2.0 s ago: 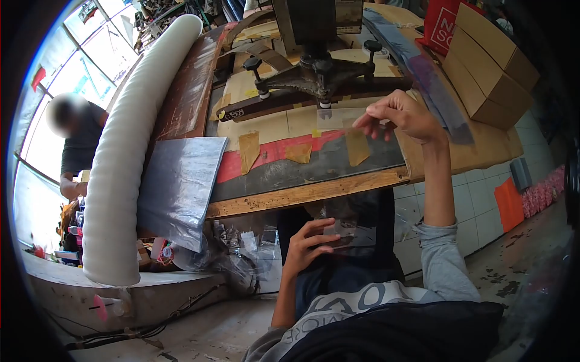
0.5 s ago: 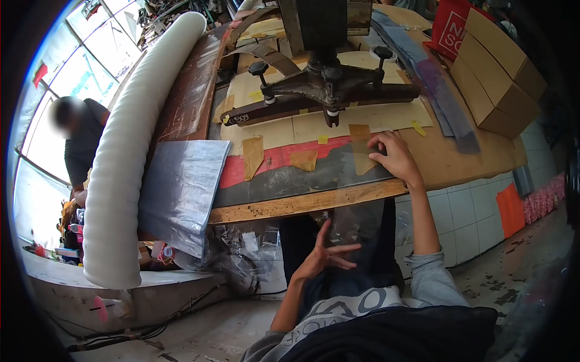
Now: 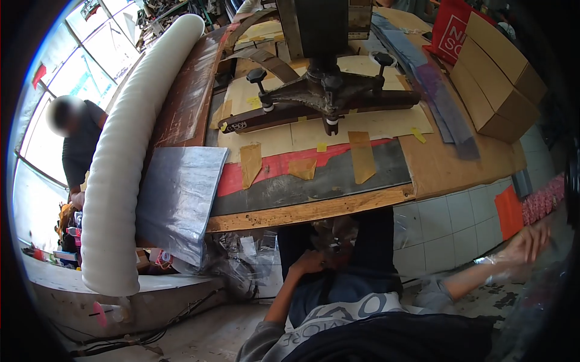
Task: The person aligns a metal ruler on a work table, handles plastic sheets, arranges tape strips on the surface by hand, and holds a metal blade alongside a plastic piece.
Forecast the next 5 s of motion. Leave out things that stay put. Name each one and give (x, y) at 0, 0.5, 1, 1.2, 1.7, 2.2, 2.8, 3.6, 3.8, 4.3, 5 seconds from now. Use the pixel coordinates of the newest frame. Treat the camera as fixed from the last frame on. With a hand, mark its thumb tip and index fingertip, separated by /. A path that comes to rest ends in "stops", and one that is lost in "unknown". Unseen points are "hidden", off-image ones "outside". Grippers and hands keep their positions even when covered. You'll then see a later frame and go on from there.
clear plastic sheet: (503, 271) (401, 271) (373, 232) (364, 210) (353, 203) (343, 193) (339, 191) stops
left hand: (327, 269)/(332, 265) (369, 299)/(387, 294) (345, 270)/(366, 266) (340, 245)/(364, 231) (338, 219)/(354, 201) (343, 218)/(344, 182) (338, 213)/(338, 180) (333, 203)/(334, 179) (333, 202)/(334, 179) (335, 211)/(334, 178) (314, 210)/(334, 179)
right hand: (542, 244)/(545, 234) (445, 222)/(378, 234) (361, 177)/(367, 161) (352, 156)/(362, 142) (344, 184)/(347, 158) (344, 178)/(346, 152) (338, 170)/(344, 143) stops

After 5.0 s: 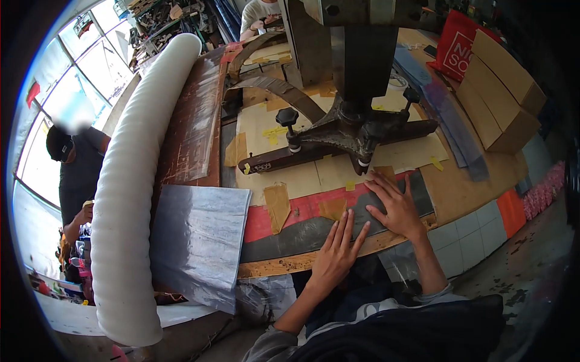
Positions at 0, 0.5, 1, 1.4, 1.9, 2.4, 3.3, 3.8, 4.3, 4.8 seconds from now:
left hand: (347, 249)/(368, 220) (345, 249)/(363, 218) (344, 251)/(363, 218) (347, 251)/(365, 230) (347, 248)/(357, 239) (347, 247)/(350, 244) (344, 248)/(352, 242) stops

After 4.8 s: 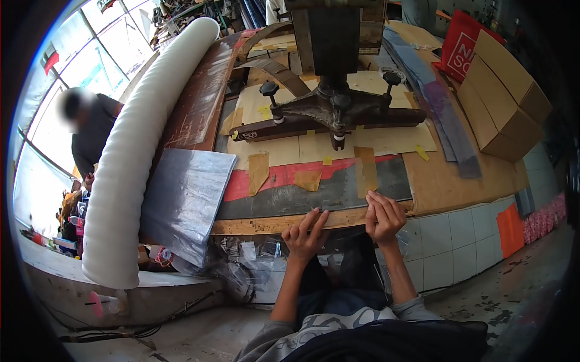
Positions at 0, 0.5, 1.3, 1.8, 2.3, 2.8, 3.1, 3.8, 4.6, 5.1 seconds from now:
left hand: (322, 225)/(325, 213) (335, 231)/(330, 208) (328, 237)/(337, 221) (337, 256)/(346, 240) (337, 258)/(347, 241) (333, 241)/(340, 224) (324, 220)/(333, 201) (324, 214)/(331, 195) (323, 212)/(331, 193) (324, 209)/(330, 193)
right hand: (372, 204)/(370, 197) (373, 203)/(371, 197) (375, 165)/(375, 156) (361, 155)/(355, 142) (361, 157)/(353, 150) (362, 172)/(353, 157) (357, 158)/(352, 144) (351, 178)/(353, 158) stops

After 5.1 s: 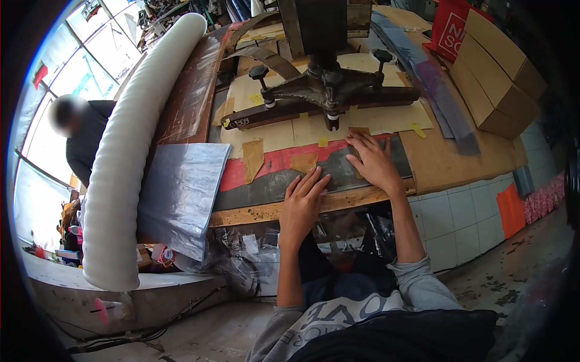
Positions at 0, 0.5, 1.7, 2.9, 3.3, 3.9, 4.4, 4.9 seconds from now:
left hand: (322, 191)/(327, 174) (322, 193)/(326, 173) (323, 192)/(327, 173) (322, 212)/(327, 185) (313, 200)/(326, 184) stops
right hand: (349, 156)/(350, 139) (349, 156)/(350, 138) (350, 155)/(350, 138) (368, 183)/(364, 169) (371, 183)/(365, 169) stops

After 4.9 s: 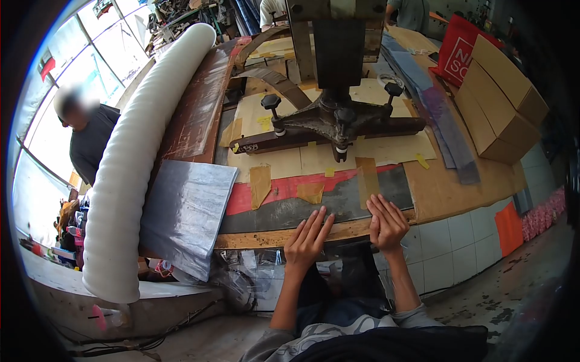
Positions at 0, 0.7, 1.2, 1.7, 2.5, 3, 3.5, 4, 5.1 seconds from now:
clear plastic sheet: (349, 212) (349, 213) (351, 214) (353, 218) (351, 238) (363, 242) (368, 216) (368, 214) (372, 228)
left hand: (315, 228)/(331, 215) (325, 231)/(330, 213) (342, 240)/(331, 216) (333, 238)/(335, 222) (329, 254)/(334, 238) (351, 302)/(358, 285) (327, 273)/(338, 261) (322, 264)/(329, 251) (327, 226)/(337, 210)
right hand: (377, 214)/(371, 201) (376, 215)/(370, 201) (377, 216)/(371, 202) (377, 215)/(373, 199) (379, 213)/(375, 200) (364, 193)/(363, 176) (388, 149)/(377, 159) (396, 160)/(381, 161) (388, 193)/(384, 191)

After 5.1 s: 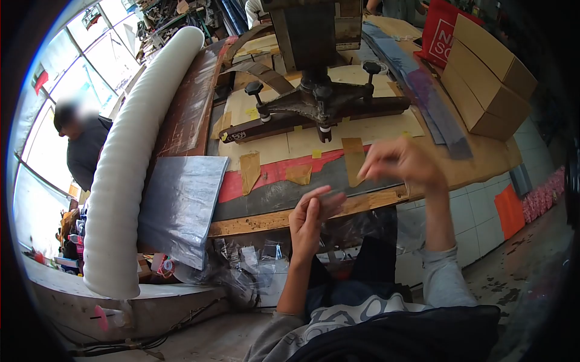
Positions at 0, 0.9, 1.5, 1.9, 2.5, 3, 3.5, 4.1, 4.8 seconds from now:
clear plastic sheet: (358, 199) (356, 190) (358, 189) (369, 197) (362, 192) (351, 189) (351, 189) (341, 199) (338, 197)
long metal ruler: hidden (440, 142) (436, 134) (457, 130) (366, 218) (352, 221) (349, 222) (354, 218) (358, 214)
left hand: (313, 201)/(323, 185) (307, 184)/(313, 167) (314, 182)/(326, 169) (328, 177)/(343, 164) (315, 171)/(323, 148) (297, 177)/(315, 151) (303, 177)/(310, 153) (311, 181)/(307, 159) (312, 180)/(316, 162)
right hand: (371, 162)/(366, 161) (465, 190)/(463, 188) (445, 192)/(453, 193) (454, 171)/(448, 181) (384, 249)/(392, 234) (371, 258)/(377, 240) (371, 259)/(376, 242) (374, 257)/(380, 239) (377, 253)/(383, 236)

